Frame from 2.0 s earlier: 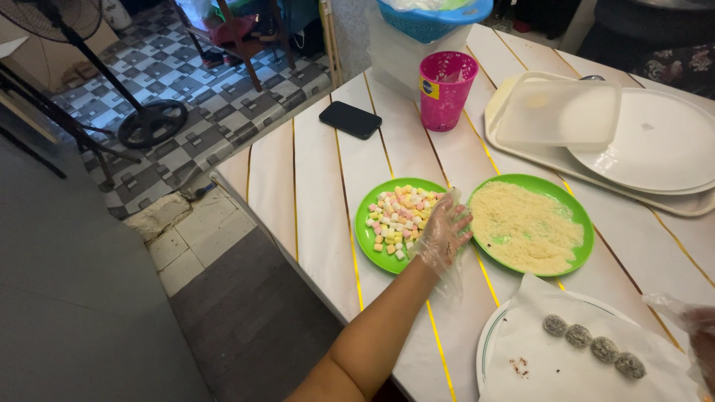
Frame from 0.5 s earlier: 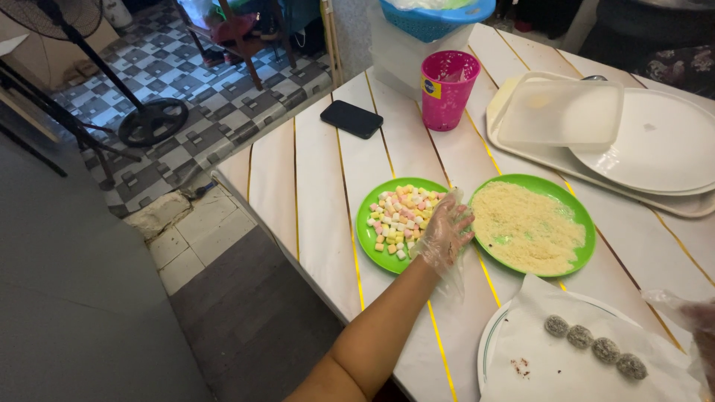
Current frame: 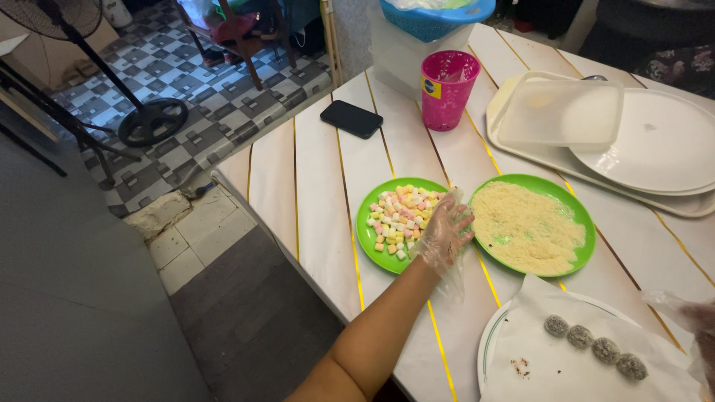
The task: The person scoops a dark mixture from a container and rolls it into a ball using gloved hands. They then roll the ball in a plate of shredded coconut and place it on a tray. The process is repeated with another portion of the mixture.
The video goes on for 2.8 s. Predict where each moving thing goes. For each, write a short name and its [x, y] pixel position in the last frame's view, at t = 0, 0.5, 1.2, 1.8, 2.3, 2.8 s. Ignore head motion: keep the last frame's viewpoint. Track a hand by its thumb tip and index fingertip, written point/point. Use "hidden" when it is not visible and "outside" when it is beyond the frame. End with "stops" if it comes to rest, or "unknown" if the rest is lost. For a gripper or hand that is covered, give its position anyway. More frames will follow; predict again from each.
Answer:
left hand: [451, 198]/[452, 199] [454, 208]/[450, 192] [500, 238]/[479, 203] [502, 231]/[484, 201] [515, 238]/[502, 204] [505, 239]/[492, 206]

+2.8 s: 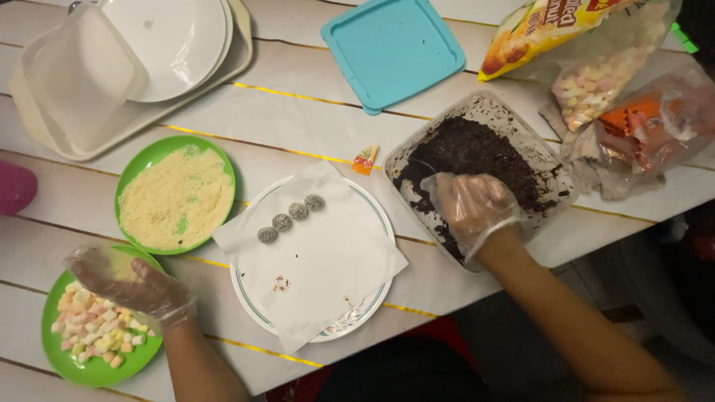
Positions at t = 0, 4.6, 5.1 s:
metal spoon: [429, 171] [332, 249] [331, 220]
dark chocolate dough ball: hidden [289, 282] [241, 323]
left hand: [132, 267]/[74, 268] [257, 291]/[274, 272] [232, 307]/[241, 291]
right hand: [458, 179]/[441, 172] [393, 258]/[353, 240] unknown

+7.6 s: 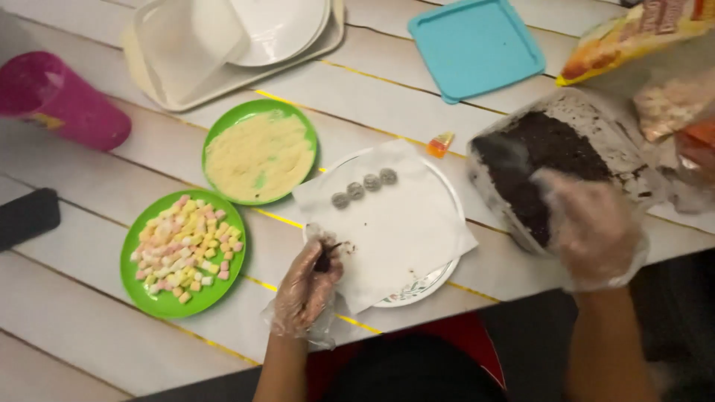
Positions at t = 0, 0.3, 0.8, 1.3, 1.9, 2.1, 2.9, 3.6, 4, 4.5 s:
metal spoon: [523, 168] [443, 216] [412, 213] [402, 223] [400, 224] [407, 219] [551, 221] stops
dark chocolate dough ball: [324, 259] [375, 221] [362, 223] [360, 227] [363, 226] [369, 231] [364, 241] [340, 265] [339, 261] [337, 257]
left hand: [319, 244]/[327, 238] [364, 209]/[376, 199] [353, 208]/[365, 191] [346, 210]/[362, 191] [353, 210]/[367, 191] [363, 217]/[366, 202] [338, 223]/[363, 196] [312, 228]/[337, 198] [314, 224]/[341, 193] [308, 229]/[329, 197]
right hand: [545, 190]/[539, 181] [498, 246]/[471, 236] [450, 224]/[443, 217] [443, 237]/[432, 235] [433, 240]/[438, 231] [458, 238]/[428, 208] [373, 254]/[367, 233] [327, 278]/[324, 254] [342, 259]/[331, 230] [392, 251]/[349, 217]

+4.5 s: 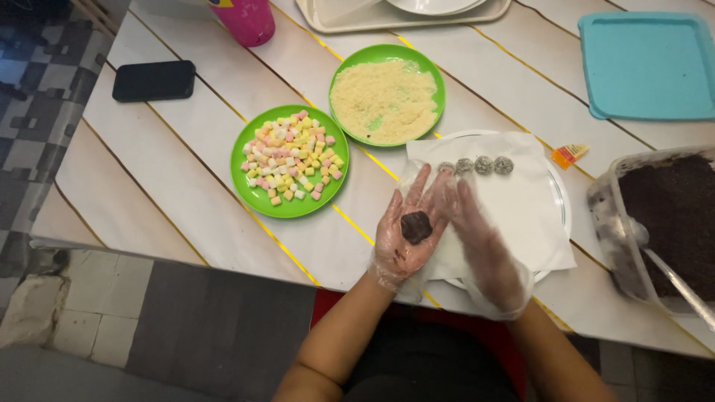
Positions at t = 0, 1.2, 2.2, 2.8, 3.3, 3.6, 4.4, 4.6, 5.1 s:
dark chocolate dough ball: [416, 227] [410, 227] [407, 226] [327, 223] [260, 221] [217, 248] [277, 228] [306, 221] [326, 224]
pair of mini marshmallows: hidden hidden hidden hidden hidden hidden [329, 150] [326, 159] [318, 184]
left hand: [398, 190]/[427, 167] [395, 194]/[424, 170] [392, 190]/[423, 166] [398, 190]/[425, 171] [220, 209]/[233, 168] [168, 234]/[184, 210] [242, 206]/[259, 174] [275, 196]/[293, 167] [296, 190]/[315, 161]
right hand: [494, 236]/[453, 191] [435, 269]/[422, 223] [415, 266]/[423, 202] [431, 207]/[422, 189] [353, 171]/[346, 160] [344, 178]/[343, 178] [325, 161]/[331, 150] [306, 214]/[302, 197] [313, 226]/[302, 223]

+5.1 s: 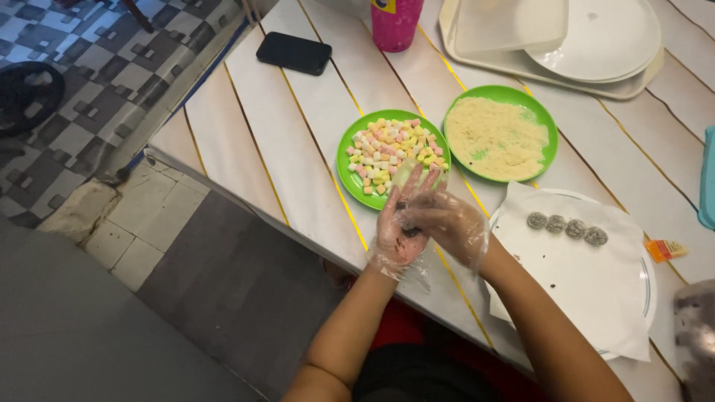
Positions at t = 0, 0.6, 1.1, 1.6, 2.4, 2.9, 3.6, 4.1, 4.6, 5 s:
pair of mini marshmallows: [421, 186] [410, 216] [408, 213] [406, 211] [414, 218] [418, 222] hidden hidden [422, 225] [419, 227]
right hand: [411, 220]/[403, 214] [410, 220]/[409, 212] [414, 213]/[410, 211] [411, 220]/[411, 214] [411, 225]/[411, 220] [428, 217]/[429, 204] [415, 227]/[424, 214] [422, 226]/[421, 222] [430, 215]/[435, 211] [414, 221]/[425, 213]

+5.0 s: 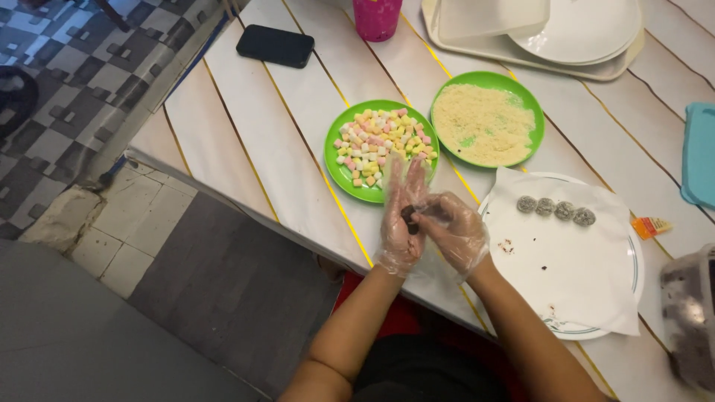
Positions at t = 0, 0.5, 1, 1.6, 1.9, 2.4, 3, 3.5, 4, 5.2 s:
left hand: [396, 185]/[396, 158] [389, 188]/[389, 164] [380, 188]/[391, 161] [383, 189]/[404, 165] [390, 189]/[412, 167] [392, 188]/[413, 169] [388, 189]/[411, 169] [391, 183]/[406, 159] [383, 184]/[397, 158] [399, 188]/[411, 172]
right hand: [407, 216]/[417, 207] [421, 221]/[422, 219] [409, 218]/[410, 207] [410, 223]/[413, 212] [418, 229]/[415, 217] [412, 223]/[412, 212] [408, 232]/[407, 222] [417, 226]/[413, 211] [409, 238]/[409, 220] [415, 233]/[410, 208]

